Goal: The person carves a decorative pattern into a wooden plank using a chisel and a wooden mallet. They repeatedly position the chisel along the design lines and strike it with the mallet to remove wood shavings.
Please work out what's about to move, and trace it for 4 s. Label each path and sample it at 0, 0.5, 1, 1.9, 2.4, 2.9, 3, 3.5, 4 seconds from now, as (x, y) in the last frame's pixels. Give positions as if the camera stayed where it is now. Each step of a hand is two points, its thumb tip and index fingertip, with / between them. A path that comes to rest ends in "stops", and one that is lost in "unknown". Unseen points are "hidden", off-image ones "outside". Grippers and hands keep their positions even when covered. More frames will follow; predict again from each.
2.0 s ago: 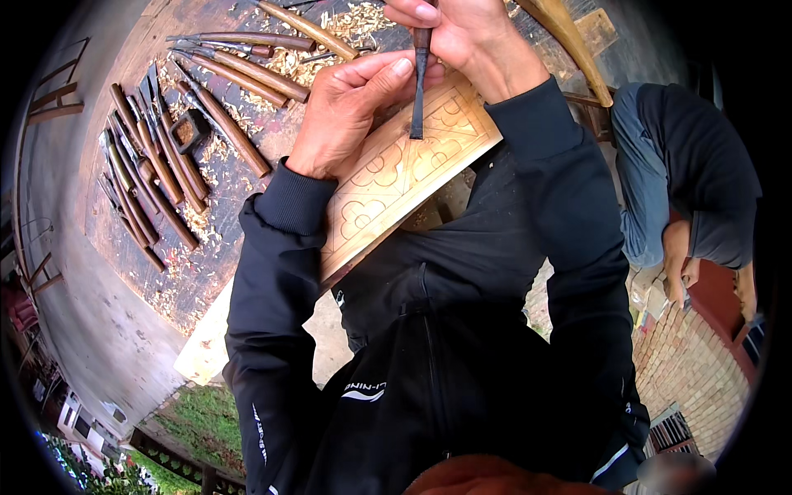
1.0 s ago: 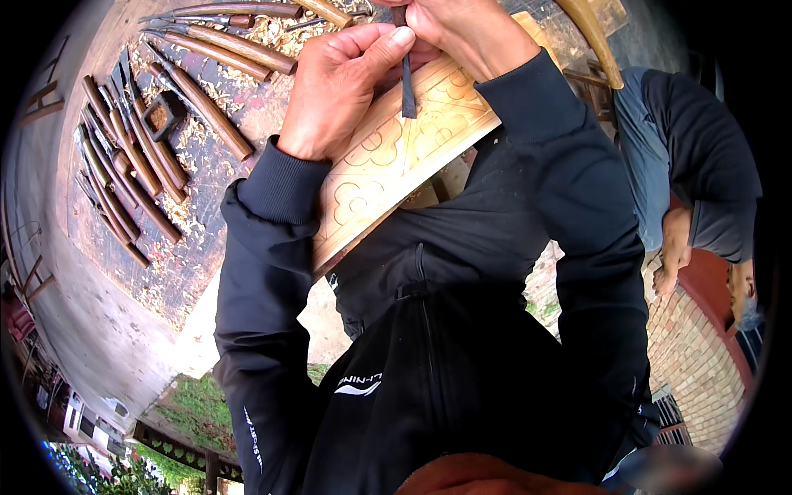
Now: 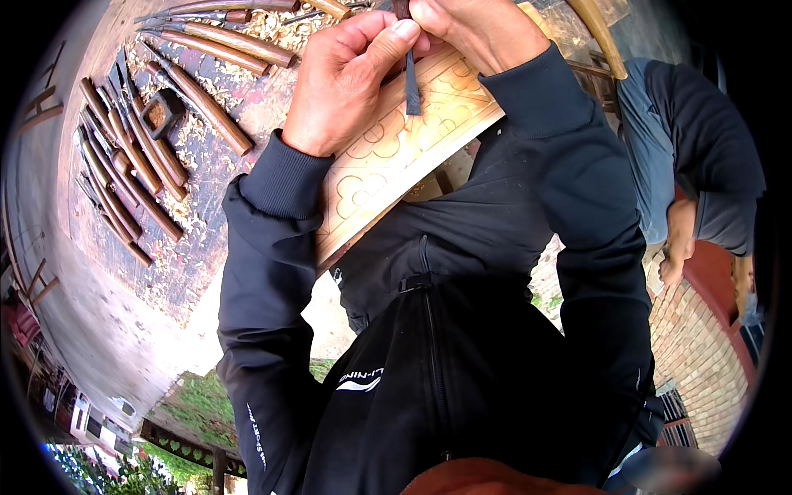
flat chisel with dark wooden handle: (402, 10) (398, 20) (395, 26) (398, 18) (399, 24) (401, 26) (409, 20) (417, 20) (418, 25)
left hand: (410, 30)/(425, 53) (395, 23)/(421, 27) (394, 25)/(418, 36) (397, 32)/(419, 39) (398, 30)/(422, 40) (409, 41)/(431, 54) (426, 44)/(433, 60) (418, 43)/(438, 52) (423, 50)/(431, 67)

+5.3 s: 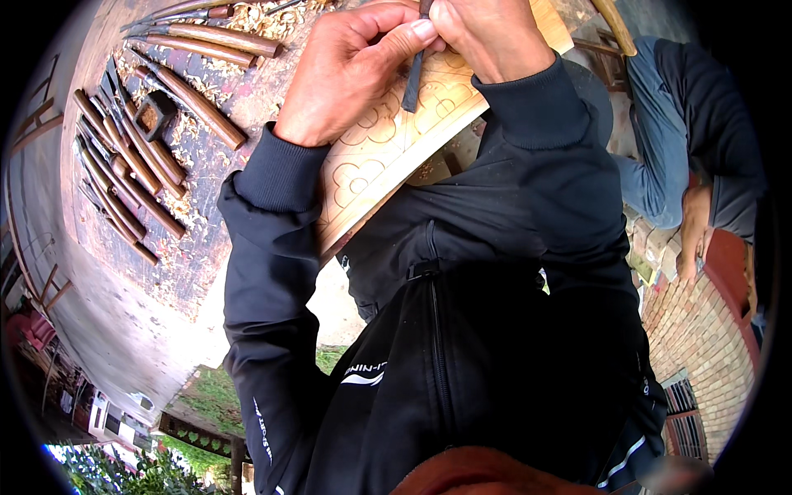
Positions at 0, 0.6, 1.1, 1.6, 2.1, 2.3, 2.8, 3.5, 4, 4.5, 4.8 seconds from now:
flat chisel with dark wooden handle: (426, 9) outside outside (466, 14) outside outside (572, 6) outside (181, 145) (532, 91) (533, 174)
left hand: (427, 31)/(434, 49) (394, 7)/(428, 9) (428, 32)/(442, 30) (444, 48)/(450, 46) (401, 32)/(433, 36) (371, 72)/(375, 43) (497, 274)/(491, 250) (493, 218)/(467, 209) (496, 218)/(472, 207) (474, 227)/(507, 210) (504, 254)/(534, 243)

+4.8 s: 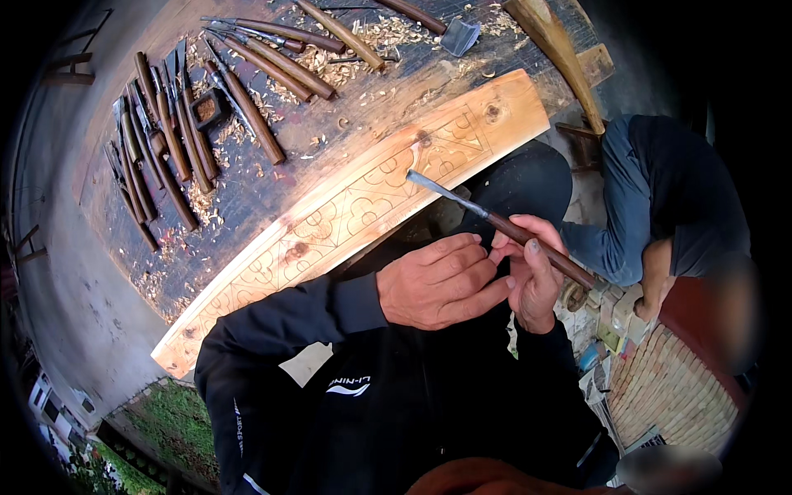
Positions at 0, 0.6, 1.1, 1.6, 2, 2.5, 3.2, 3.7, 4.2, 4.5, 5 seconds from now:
flat chisel with dark wooden handle: (507, 226) (551, 167) (535, 183) (527, 177) (522, 180) (455, 137) (530, 131) (512, 134) (512, 133) (510, 131) (505, 129)
left hand: (480, 289)/(506, 275) (527, 210)/(537, 141) (533, 283)/(527, 174) (532, 269)/(514, 164) (517, 271)/(503, 170) (459, 300)/(459, 249) (575, 225)/(522, 95) (557, 217)/(502, 96) (556, 216)/(498, 95) (556, 203)/(495, 92) (557, 196)/(489, 88)
right hand: (531, 243)/(511, 218) (636, 132)/(611, 128) (672, 220)/(592, 224) (667, 204)/(569, 188) (673, 221)/(562, 179) (537, 156)/(442, 151) (643, 103)/(579, 102) (629, 93)/(564, 106) (621, 79)/(562, 107) (616, 81)/(555, 95) (610, 73)/(548, 90)

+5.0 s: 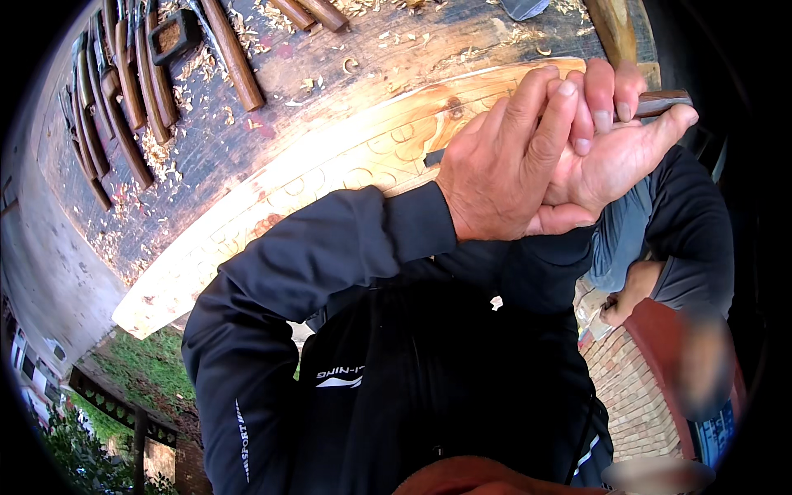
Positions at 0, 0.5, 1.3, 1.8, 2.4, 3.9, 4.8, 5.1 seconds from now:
flat chisel with dark wooden handle: (559, 127) (555, 126) (568, 147) (560, 141) (573, 163) (613, 280) hidden hidden
left hand: (591, 221)/(567, 80) (587, 211)/(563, 82) (579, 245)/(582, 109) (580, 235)/(569, 100) (582, 263)/(590, 118) (519, 282)/(535, 206) (382, 235)/(375, 196) (365, 220)/(351, 154)
right hand: (686, 120)/(623, 107) (677, 116)/(619, 110) (689, 166)/(635, 148) (683, 144)/(624, 131) (706, 198)/(647, 173) (664, 357)/(692, 307) unknown

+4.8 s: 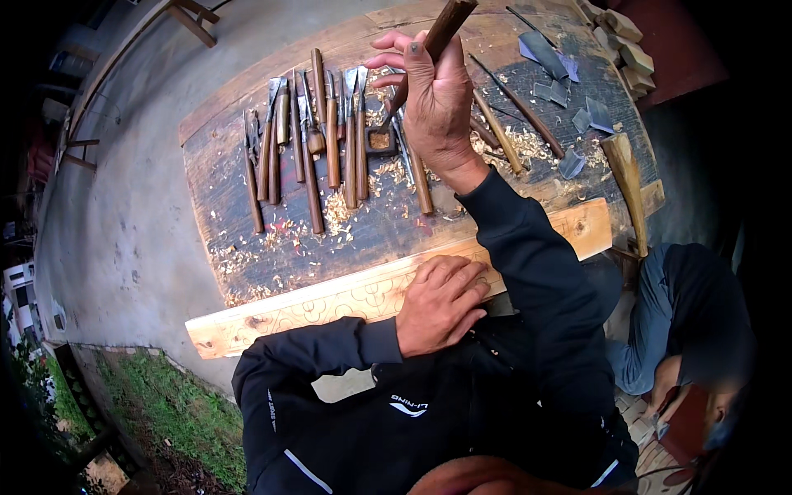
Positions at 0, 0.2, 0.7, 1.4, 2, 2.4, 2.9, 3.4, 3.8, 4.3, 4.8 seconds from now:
flat chisel with dark wooden handle: (408, 80) (383, 83) (442, 301) (406, 307) (408, 305) (404, 302) (417, 312) (415, 326) (410, 317) (408, 316) (403, 322)
left hand: (482, 315)/(486, 283) (466, 309)/(471, 258) (419, 340)/(425, 297) (416, 312)/(429, 279) (414, 301)/(432, 272) (416, 297)/(438, 269) (412, 293)/(438, 268) (416, 308)/(444, 281) (414, 295)/(444, 270) (406, 289)/(438, 268) (392, 281)/(416, 266)
right hand: (409, 43)/(405, 41) (356, 68)/(371, 61) (400, 326)/(417, 284) (355, 363)/(386, 325) (359, 357)/(389, 315) (353, 344)/(380, 307) (369, 358)/(395, 315) (362, 357)/(390, 334) (362, 371)/(389, 333) (364, 365)/(393, 326) (373, 364)/(396, 319)

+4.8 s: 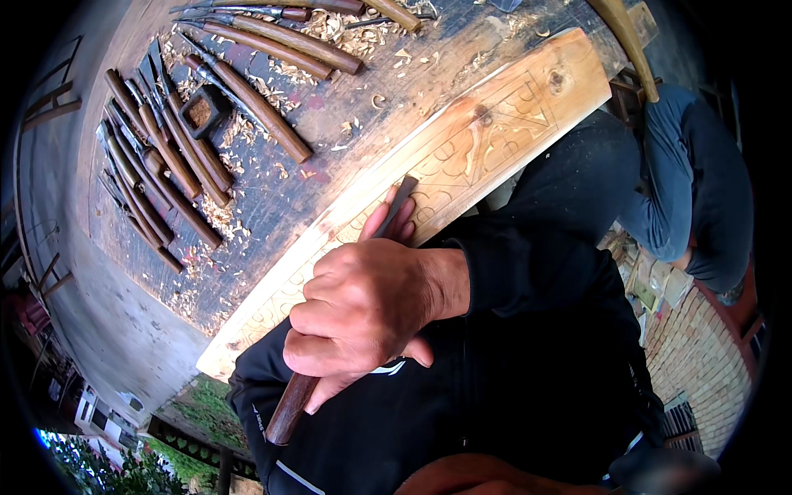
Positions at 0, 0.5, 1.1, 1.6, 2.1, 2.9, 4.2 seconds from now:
flat chisel with dark wooden handle: (349, 303) (355, 298) (381, 313) (369, 306) (367, 304) (365, 298) (368, 290)
left hand: (328, 241)/(352, 202) (351, 231)/(383, 189) (361, 269)/(386, 213) (365, 254)/(385, 203) (382, 247)/(389, 204) (363, 252)/(389, 209) (355, 235)/(398, 204)
right hand: (320, 394)/(318, 339) (328, 380)/(332, 329) (357, 394)/(358, 353) (342, 391)/(347, 341) (337, 391)/(343, 340) (329, 380)/(337, 330) (329, 363)/(340, 317)

